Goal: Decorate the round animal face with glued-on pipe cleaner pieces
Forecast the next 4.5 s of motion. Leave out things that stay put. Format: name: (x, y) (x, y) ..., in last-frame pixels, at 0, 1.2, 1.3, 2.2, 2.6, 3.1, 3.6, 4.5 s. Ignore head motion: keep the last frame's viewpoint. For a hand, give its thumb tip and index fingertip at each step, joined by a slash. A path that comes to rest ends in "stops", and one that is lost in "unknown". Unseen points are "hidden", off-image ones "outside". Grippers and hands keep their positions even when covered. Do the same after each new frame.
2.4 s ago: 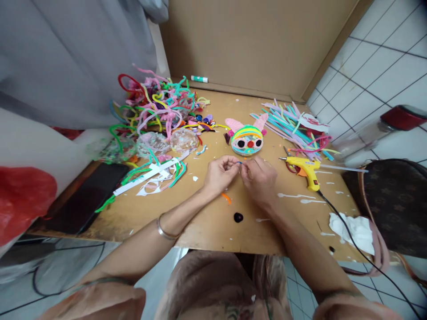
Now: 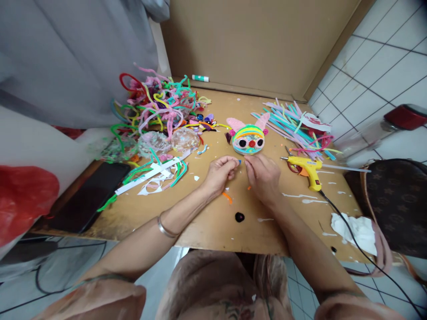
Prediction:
left hand: (239, 164)/(237, 166) (238, 162)/(236, 165) (238, 161)/(236, 165) (243, 158)/(239, 168) (242, 155)/(238, 168) (242, 162)/(240, 166) stops
right hand: (246, 162)/(241, 161) (242, 165)/(233, 163) (240, 166)/(231, 164) (243, 163)/(238, 161) (241, 165)/(237, 160) (247, 160)/(242, 160) (244, 164)/(241, 166) (245, 164)/(242, 165)

